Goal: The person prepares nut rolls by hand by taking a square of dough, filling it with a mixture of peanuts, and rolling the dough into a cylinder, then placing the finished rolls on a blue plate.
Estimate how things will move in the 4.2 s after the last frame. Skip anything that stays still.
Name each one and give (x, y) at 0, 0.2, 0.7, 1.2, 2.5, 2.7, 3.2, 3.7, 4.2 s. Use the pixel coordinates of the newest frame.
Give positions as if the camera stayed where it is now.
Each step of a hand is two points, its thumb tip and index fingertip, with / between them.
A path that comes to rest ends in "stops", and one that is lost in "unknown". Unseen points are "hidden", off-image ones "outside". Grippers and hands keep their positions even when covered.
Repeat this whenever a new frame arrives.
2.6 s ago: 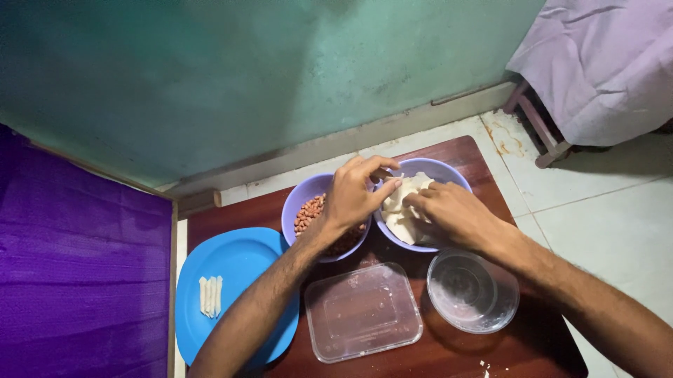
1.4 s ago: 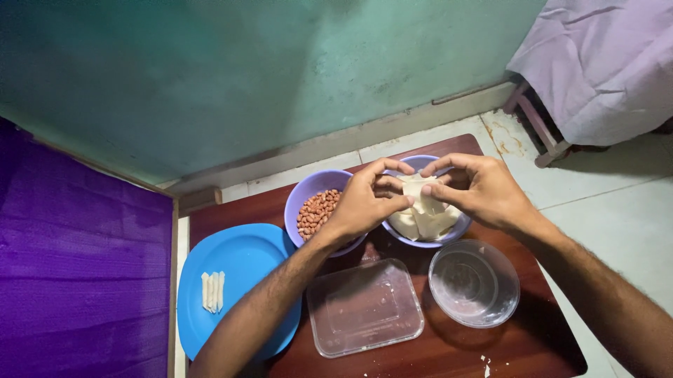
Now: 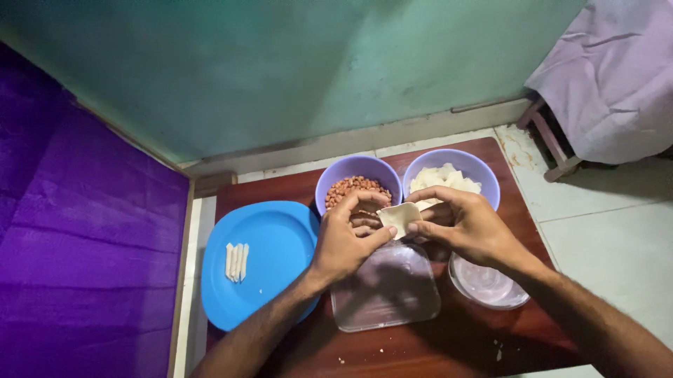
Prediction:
square of pale dough: (399, 219) (392, 238) (373, 259) (369, 264) (366, 269) (371, 263) (376, 263) (373, 265) (376, 269)
left hand: (395, 230)/(386, 198) (391, 249)/(378, 215) (373, 273)/(360, 245) (376, 277)/(361, 249) (359, 279)/(356, 244) (366, 282)/(353, 245) (370, 287)/(370, 278) (364, 287)/(365, 277) (366, 287)/(366, 272)
right hand: (413, 230)/(405, 200) (407, 246)/(398, 217) (388, 279)/(380, 243) (380, 271)/(376, 268) (375, 283)/(381, 298) (381, 277)/(382, 285) (385, 276)/(386, 279) (400, 272)/(396, 246) (383, 290)/(376, 283)

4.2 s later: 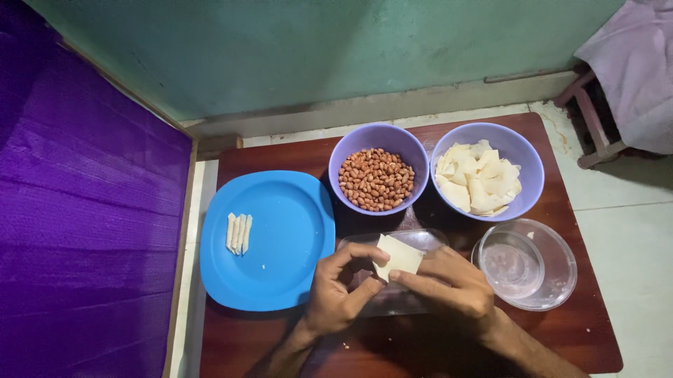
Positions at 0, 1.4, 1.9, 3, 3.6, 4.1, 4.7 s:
square of pale dough: (397, 258) (401, 260) (398, 267) (393, 259) (386, 258) (384, 259) (386, 265)
left hand: (384, 278)/(385, 261) (374, 266)/(379, 238) (385, 262)/(384, 240) (374, 256)/(384, 245) (375, 270)/(383, 258) (375, 267)/(381, 259) (376, 265)/(373, 273)
right hand: (404, 283)/(397, 275) (401, 279)/(394, 268) (394, 286)/(385, 274) (409, 268)/(390, 260) (396, 280)/(390, 269) (403, 279)/(396, 268) (411, 277)/(402, 266)

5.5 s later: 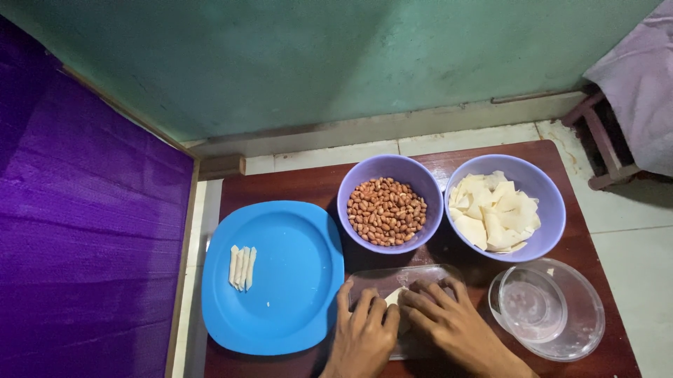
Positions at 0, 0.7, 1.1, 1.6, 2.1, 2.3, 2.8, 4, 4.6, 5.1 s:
square of pale dough: (396, 300) (397, 307) (404, 313) (409, 317) (411, 320) (409, 320) (412, 322) (413, 330) (413, 317) (413, 316)
left hand: (386, 306)/(387, 315) (396, 318)/(381, 304) (390, 324)/(391, 322) (400, 321)/(399, 307) (396, 321)/(398, 306) (408, 331)/(404, 298) (403, 324)/(399, 293) (410, 315)/(406, 311) (407, 316)/(401, 317) (414, 324)/(406, 316)
right hand: (418, 322)/(405, 305) (428, 310)/(413, 289) (417, 320)/(408, 301) (410, 317)/(408, 305) (415, 318)/(412, 308) (413, 322)/(410, 310) (416, 321)/(411, 315) (412, 325)/(407, 318) (420, 314)/(413, 307) (424, 311)/(418, 305)

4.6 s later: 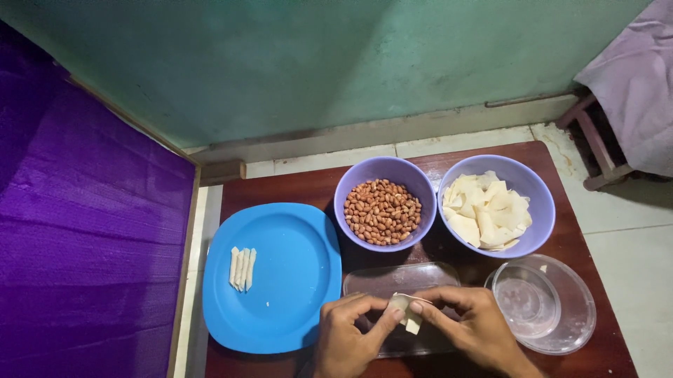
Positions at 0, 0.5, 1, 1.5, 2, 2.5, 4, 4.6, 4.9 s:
square of pale dough: (407, 312) (407, 311) (411, 312) (410, 306) (413, 310) (411, 309) (409, 313) (406, 327) (406, 332)
left hand: (400, 310)/(395, 311) (407, 318)/(400, 310) (409, 318)/(405, 321) (415, 323)/(407, 318) (414, 321)/(412, 328) (420, 325)/(409, 343) (402, 309)/(400, 320) (402, 307)/(404, 311) (403, 308)/(402, 316)
right hand: (414, 309)/(408, 302) (417, 306)/(412, 301) (414, 310)/(409, 302) (417, 298)/(412, 293) (413, 301)/(409, 303) (412, 299)/(410, 297) (409, 305)/(409, 312) (406, 317)/(406, 327) (404, 323)/(406, 332)

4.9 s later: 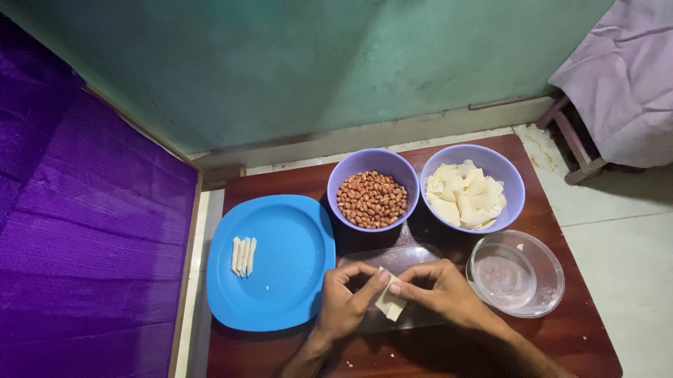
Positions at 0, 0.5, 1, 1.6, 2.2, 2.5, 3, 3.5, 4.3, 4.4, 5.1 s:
square of pale dough: (391, 296) (389, 301) (393, 282) (388, 274) (388, 272) (389, 271) (392, 279) stops
left hand: (387, 273)/(388, 283) (387, 273)/(386, 265) (387, 280)/(387, 270) (381, 284)/(385, 282) (382, 281)/(386, 276) (381, 276)/(384, 275) (361, 226)/(355, 181) (375, 221)/(365, 183) (351, 193)/(359, 171) (350, 191)/(359, 170) (353, 201)/(360, 189)
right hand: (390, 289)/(392, 298) (386, 295)/(388, 304) (399, 283)/(397, 262) (405, 287)/(399, 276) (407, 296)/(396, 278) (407, 298)/(395, 274) (405, 223)/(395, 207) (381, 215)/(375, 185) (388, 180)/(369, 167) (387, 181)/(370, 171) (385, 185)/(379, 178)

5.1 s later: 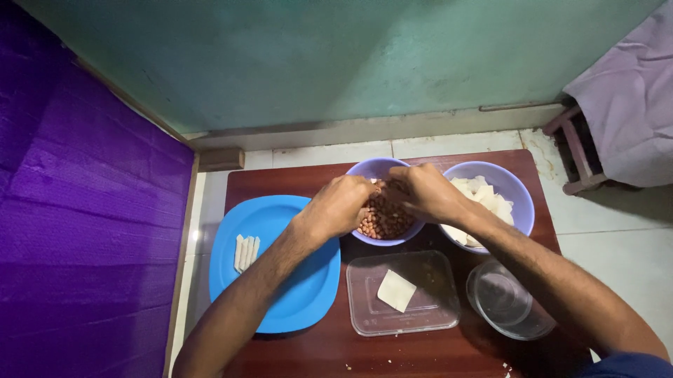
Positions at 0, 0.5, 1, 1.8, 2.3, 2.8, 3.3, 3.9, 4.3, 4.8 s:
left hand: (364, 212)/(371, 199) (357, 216)/(356, 203) (360, 210)/(362, 201) (369, 218)/(371, 208) (359, 215)/(363, 206) (359, 213)/(363, 207) (360, 213)/(364, 204) (377, 224)/(371, 221) (389, 327)/(403, 308) (390, 310)/(393, 306)
right hand: (398, 199)/(392, 191) (391, 191)/(388, 191) (403, 195)/(399, 196) (396, 221)/(399, 217) (405, 216)/(405, 212) (383, 223)/(394, 219) (382, 225)/(388, 227) (406, 220)/(398, 216) (435, 300)/(424, 284) (435, 313)/(418, 297)

